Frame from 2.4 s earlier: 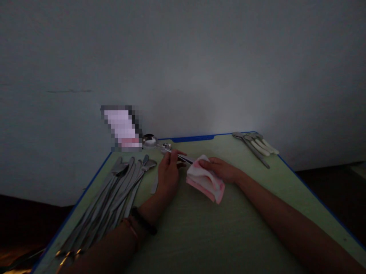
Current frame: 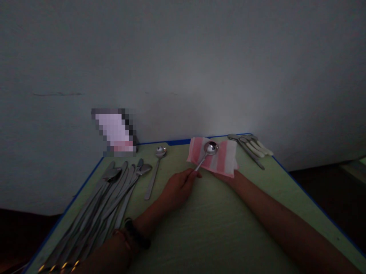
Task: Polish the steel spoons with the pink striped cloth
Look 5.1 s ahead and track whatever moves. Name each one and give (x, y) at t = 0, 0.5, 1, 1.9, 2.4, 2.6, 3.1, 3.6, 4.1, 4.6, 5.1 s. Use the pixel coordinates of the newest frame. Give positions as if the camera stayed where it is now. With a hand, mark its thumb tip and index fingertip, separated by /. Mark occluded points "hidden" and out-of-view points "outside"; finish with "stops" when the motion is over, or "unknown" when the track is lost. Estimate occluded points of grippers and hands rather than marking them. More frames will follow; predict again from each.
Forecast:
pink and white striped cloth: hidden hidden (203, 155) (204, 155) (208, 152) (209, 152) (203, 155) (205, 154) (199, 174) (207, 182) (214, 151)
long steel spoon: (200, 164) (200, 163) (198, 164) (197, 167) (204, 169) (206, 170) (203, 158) (206, 161) (192, 160) (183, 170) (182, 160)
left hand: (197, 173)/(202, 179) (195, 173)/(197, 172) (194, 175)/(198, 173) (192, 182)/(198, 186) (203, 189)/(207, 191) (205, 192)/(207, 182) (198, 175)/(191, 173) (205, 186)/(200, 181) (185, 167)/(183, 161) (173, 155)/(172, 166) (168, 155)/(169, 165)

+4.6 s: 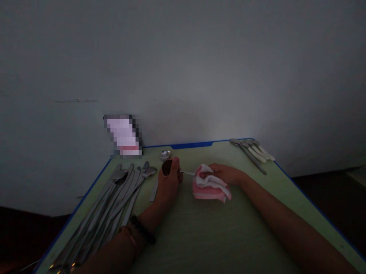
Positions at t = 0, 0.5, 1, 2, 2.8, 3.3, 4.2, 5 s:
pink and white striped cloth: (210, 185) (217, 155) (200, 173) (205, 169) (205, 169) (205, 169) (205, 169) (184, 164)
long steel spoon: (188, 173) (186, 163) (190, 162) (250, 152) (248, 151) (248, 151) hidden hidden
left hand: (178, 158)/(177, 169) (173, 158)/(174, 168) (180, 160)/(180, 166) (203, 182)/(207, 178) (204, 182)/(207, 179) (204, 181)/(208, 180) (204, 181)/(208, 180) (172, 181)/(172, 171)
right hand: (202, 179)/(205, 185) (214, 153)/(211, 155) (208, 164)/(203, 151) (253, 149)/(252, 149) (249, 151)/(248, 148) (248, 152)/(247, 148) (247, 153)/(248, 147) (192, 166)/(192, 162)

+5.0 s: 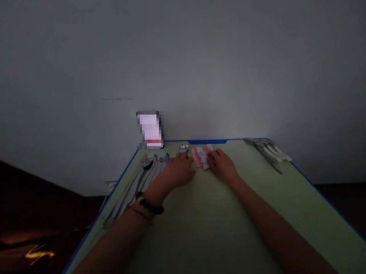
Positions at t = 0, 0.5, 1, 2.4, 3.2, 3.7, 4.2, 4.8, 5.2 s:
pink and white striped cloth: (202, 157) (201, 158) (206, 156) (211, 149) (216, 145) (213, 146) (222, 146) (213, 150) (215, 149)
long steel spoon: (182, 156) (182, 156) hidden (190, 152) (204, 159) (210, 157) (210, 158) (214, 163) (216, 163)
left hand: (192, 170)/(191, 162) (177, 164)/(172, 163) unknown
right hand: (209, 159)/(208, 156) (209, 159)/(208, 156) (208, 159)/(211, 155) (227, 147)/(224, 149) (229, 145)/(218, 143) (226, 146)/(219, 143) (226, 146)/(222, 140) (215, 149)/(214, 148) (221, 143)/(215, 147)

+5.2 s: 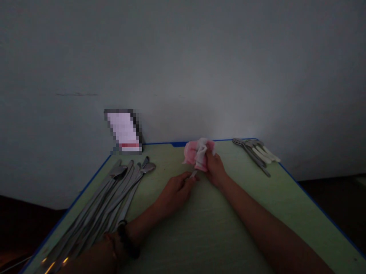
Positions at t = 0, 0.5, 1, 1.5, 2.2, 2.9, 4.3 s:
pink and white striped cloth: (198, 154) (200, 153) (203, 152) (207, 150) (206, 151) (211, 152) (200, 156)
long steel spoon: (194, 174) (193, 165) (196, 173) (197, 170) (198, 172) (198, 170) (193, 175)
left hand: (195, 177)/(198, 184) (190, 173)/(196, 176) (196, 180)/(200, 184) (195, 180)/(192, 196) (197, 182)/(193, 196) (197, 180)/(191, 201) (196, 181)/(190, 204)

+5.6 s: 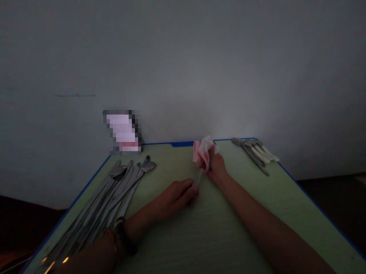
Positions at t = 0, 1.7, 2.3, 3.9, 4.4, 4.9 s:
pink and white striped cloth: (204, 152) hidden (203, 155) hidden (215, 155) hidden
long steel spoon: (198, 175) (195, 172) (193, 172) (198, 166) (198, 165) (200, 172)
left hand: (197, 189)/(193, 202) (192, 181)/(188, 199) (192, 179)/(188, 199) (191, 178)/(197, 171) (192, 177)/(195, 166) (199, 196)/(205, 186)

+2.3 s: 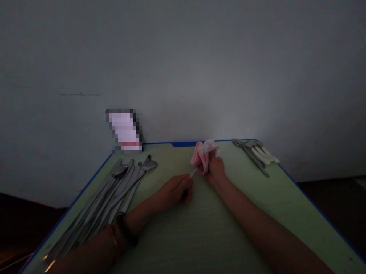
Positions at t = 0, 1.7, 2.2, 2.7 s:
pink and white striped cloth: (204, 155) hidden (216, 155) hidden
long steel spoon: (194, 171) (199, 166) (199, 165) (201, 172)
left hand: (193, 178)/(189, 198) (192, 177)/(197, 171) (192, 176)/(195, 166) (199, 195)/(205, 186)

